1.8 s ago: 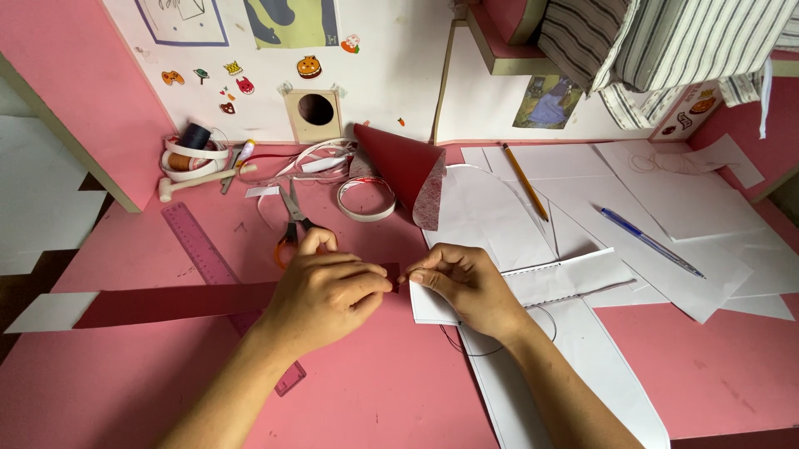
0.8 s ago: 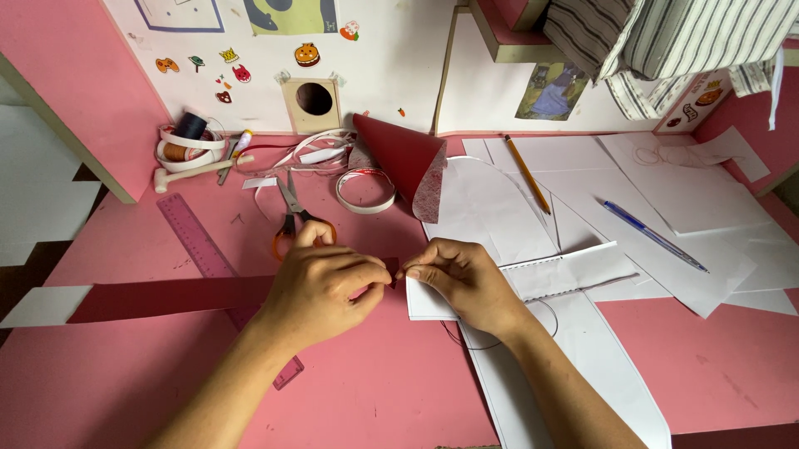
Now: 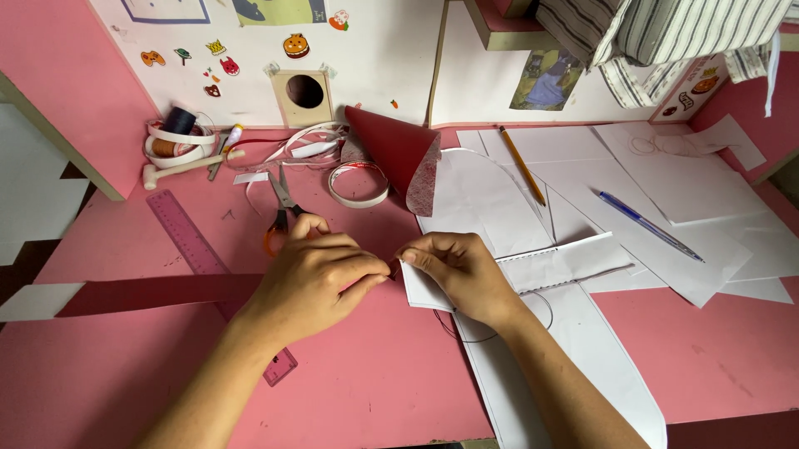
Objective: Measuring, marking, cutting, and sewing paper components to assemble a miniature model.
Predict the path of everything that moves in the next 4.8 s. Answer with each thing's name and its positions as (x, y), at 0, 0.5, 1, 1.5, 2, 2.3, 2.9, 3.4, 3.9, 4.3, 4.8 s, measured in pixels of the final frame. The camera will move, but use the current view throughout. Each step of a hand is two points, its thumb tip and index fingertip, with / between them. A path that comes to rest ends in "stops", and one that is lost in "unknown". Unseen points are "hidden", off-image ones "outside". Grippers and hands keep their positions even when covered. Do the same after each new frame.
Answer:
long red-and-white paper strip: (195, 291) (181, 311) (171, 331) (176, 343) (263, 331) (267, 330) (175, 334) (138, 324) (136, 292) (90, 255) (99, 273)
stitched white paper assembly: (514, 274) (512, 277) (521, 278) (520, 277) (512, 279) (514, 281) (510, 280) (502, 284) (507, 285) (508, 283) (495, 292)
needle with dark red thread: (395, 259) (391, 270) (395, 272) (389, 271) (383, 276) (384, 275) (375, 275) (313, 268) (345, 209) (273, 159) (318, 162)
left hand: (377, 268)/(378, 273) (380, 275)/(380, 263) (382, 275)/(384, 277) (379, 275)/(383, 279) (376, 277)/(377, 282) (374, 275)/(379, 278) (356, 282)/(353, 284) (300, 273)/(296, 272) (344, 207)/(343, 217) (266, 157)/(261, 167) (319, 165)/(301, 181)
right hand: (404, 251)/(399, 260) (397, 263)/(397, 276) (402, 262)/(403, 273) (396, 290)/(384, 256) (400, 296)/(385, 279) (390, 289)/(382, 283) (390, 291)/(390, 289) (382, 294)/(383, 290) (368, 297)/(372, 269) (376, 305)/(375, 266) (327, 314)/(293, 289)

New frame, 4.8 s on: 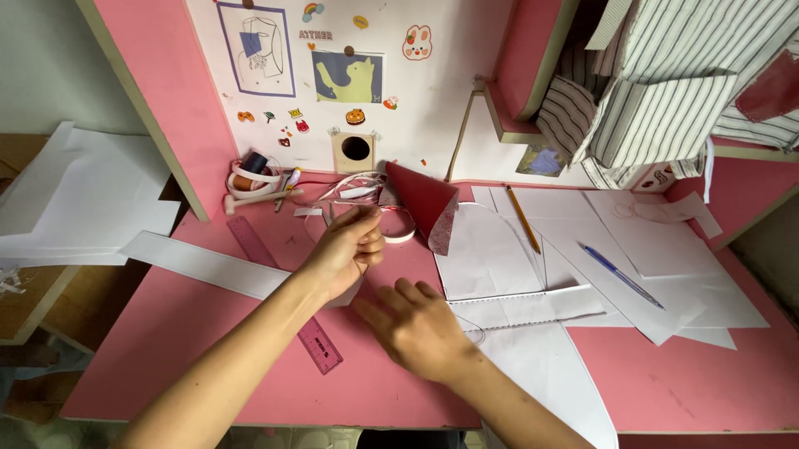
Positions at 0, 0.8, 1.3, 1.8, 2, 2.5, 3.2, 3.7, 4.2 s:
long red-and-white paper strip: (237, 276) (252, 285) (258, 311) (251, 311) stops
needle with dark red thread: (382, 212) (360, 225) (309, 231) (379, 297) (348, 276) (223, 236) (386, 307) (382, 309) (376, 280)
left hand: (382, 213)/(370, 224) (356, 221)/(342, 231) (306, 237)/(308, 232) (378, 298)/(373, 303) (346, 278)/(345, 285) (226, 237)/(220, 231) (377, 307)/(380, 316) (374, 316)/(375, 319) (374, 283)/(375, 288)
right hand: (381, 318)/(361, 298) (396, 336)/(383, 327) (410, 347)/(399, 322) (425, 349)/(431, 315) (427, 348)/(431, 318) (430, 348)/(432, 322) (430, 349)/(424, 320) (418, 349)/(421, 316) (425, 330)/(418, 308)

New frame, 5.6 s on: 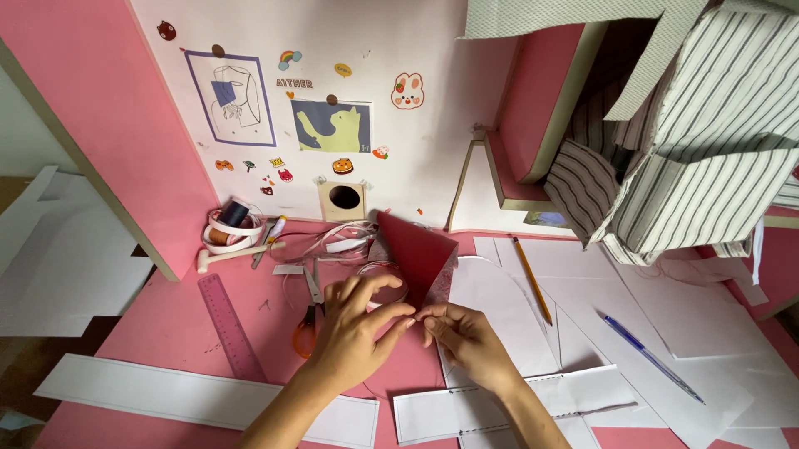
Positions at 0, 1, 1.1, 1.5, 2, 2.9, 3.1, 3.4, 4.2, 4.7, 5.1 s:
needle with dark red thread: (417, 317) (417, 318) (419, 314) (416, 318) (425, 317) (418, 320) (419, 317) (422, 316) (423, 316) (430, 324) (430, 329)
left hand: (411, 319)/(411, 312) (409, 320)/(409, 317) (410, 320)/(410, 314) (407, 319)/(406, 323) (411, 319)/(419, 316) (412, 317)/(415, 318) (412, 316)/(416, 314) (414, 323)/(420, 317) (397, 306)/(410, 292) (429, 337)/(434, 329) (433, 339)/(428, 338)

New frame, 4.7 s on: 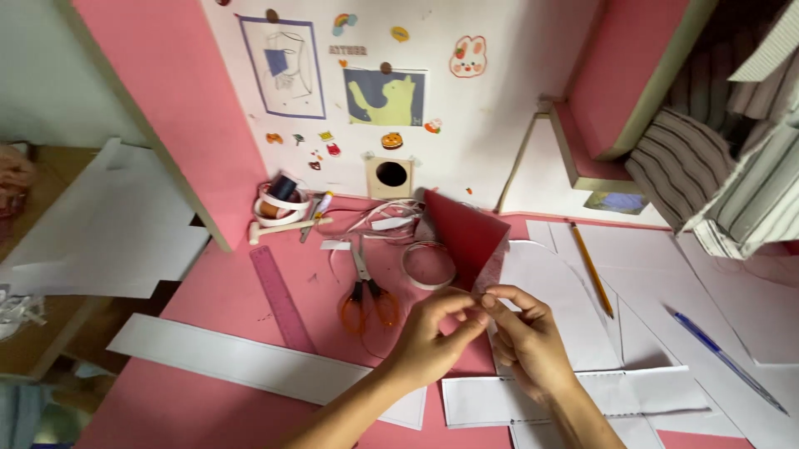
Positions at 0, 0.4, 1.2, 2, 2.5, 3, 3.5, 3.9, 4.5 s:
needle with dark red thread: (484, 307) (485, 313) (481, 299) (468, 303) (472, 301) (472, 296) (486, 308) (492, 306) (497, 300)
left hand: (486, 321)/(490, 312) (489, 323)/(483, 322) (474, 305)/(474, 299) (460, 307)/(455, 306) (464, 298)/(468, 298) (461, 301)/(467, 296) (484, 318)/(484, 318) (483, 325)/(485, 328) (444, 328)/(469, 327)
right hand: (484, 303)/(481, 299) (487, 306)/(479, 300) (487, 299)/(482, 294) (477, 313)/(466, 304) (471, 311)/(465, 299) (481, 304)/(473, 301) (488, 300)/(481, 301) (499, 292)/(491, 301) (512, 283)/(507, 298)

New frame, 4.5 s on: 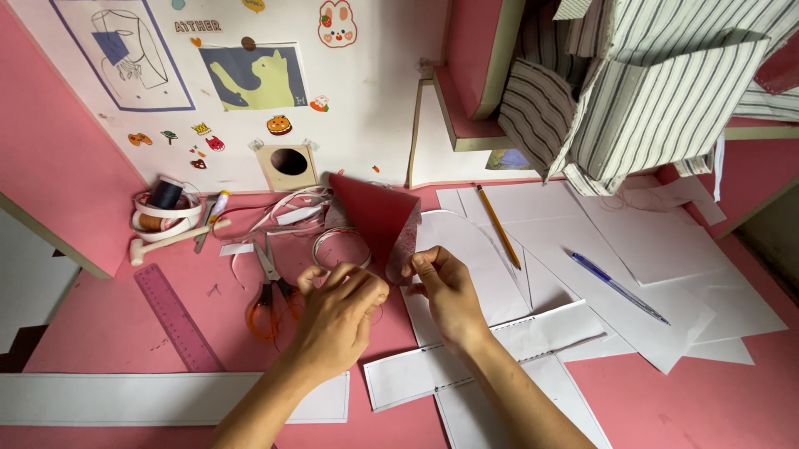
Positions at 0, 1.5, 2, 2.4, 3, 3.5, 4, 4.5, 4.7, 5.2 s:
needle with dark red thread: (402, 276) (385, 310) (391, 289) (385, 282) (380, 284) (378, 291) (379, 282) (380, 280) (380, 283) (378, 286)
left hand: (352, 315)/(376, 309) (380, 295)/(396, 277) (359, 284)/(362, 285) (369, 293)/(373, 298) (365, 292)/(370, 277) (372, 299)/(373, 301) (368, 289)/(375, 283) (363, 282)/(375, 282) (369, 288)/(377, 287) (372, 295)/(368, 293)
right hand: (415, 256)/(412, 272) (385, 323)/(379, 315) (397, 288)/(393, 290) (392, 277)/(381, 275) (383, 287)/(377, 288) (378, 288)/(375, 288) (384, 285)/(380, 292) (385, 284)/(378, 289) (383, 286)/(377, 294) (381, 284)/(374, 287)

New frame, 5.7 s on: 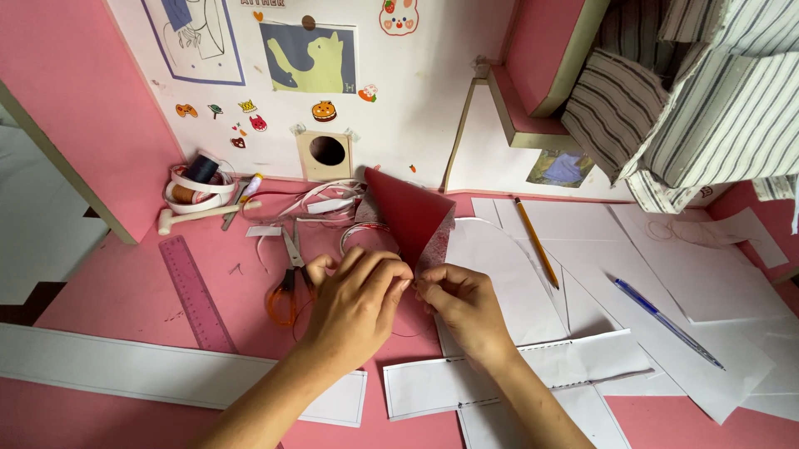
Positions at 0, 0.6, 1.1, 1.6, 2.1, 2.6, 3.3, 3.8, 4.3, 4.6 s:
needle with dark red thread: (415, 279) (415, 283) (416, 283) (417, 282) (408, 278) (409, 280) (422, 283) (428, 288) (426, 286) (419, 272)
left hand: (403, 281)/(407, 279) (407, 280)/(411, 278) (409, 283)/(414, 283) (405, 291)/(415, 288) (399, 280)/(406, 279) (401, 282)/(405, 280) (430, 299)/(427, 309) (433, 304)/(431, 309) (431, 304)/(427, 310) (412, 280)/(418, 262)
right hand: (417, 285)/(412, 286) (422, 286)/(410, 287) (422, 285)/(415, 290) (418, 284)/(411, 288) (412, 288)/(403, 281) (410, 292)/(401, 286) (423, 283)/(413, 278) (429, 279)/(420, 271) (432, 276)/(423, 272) (423, 279)/(414, 271)

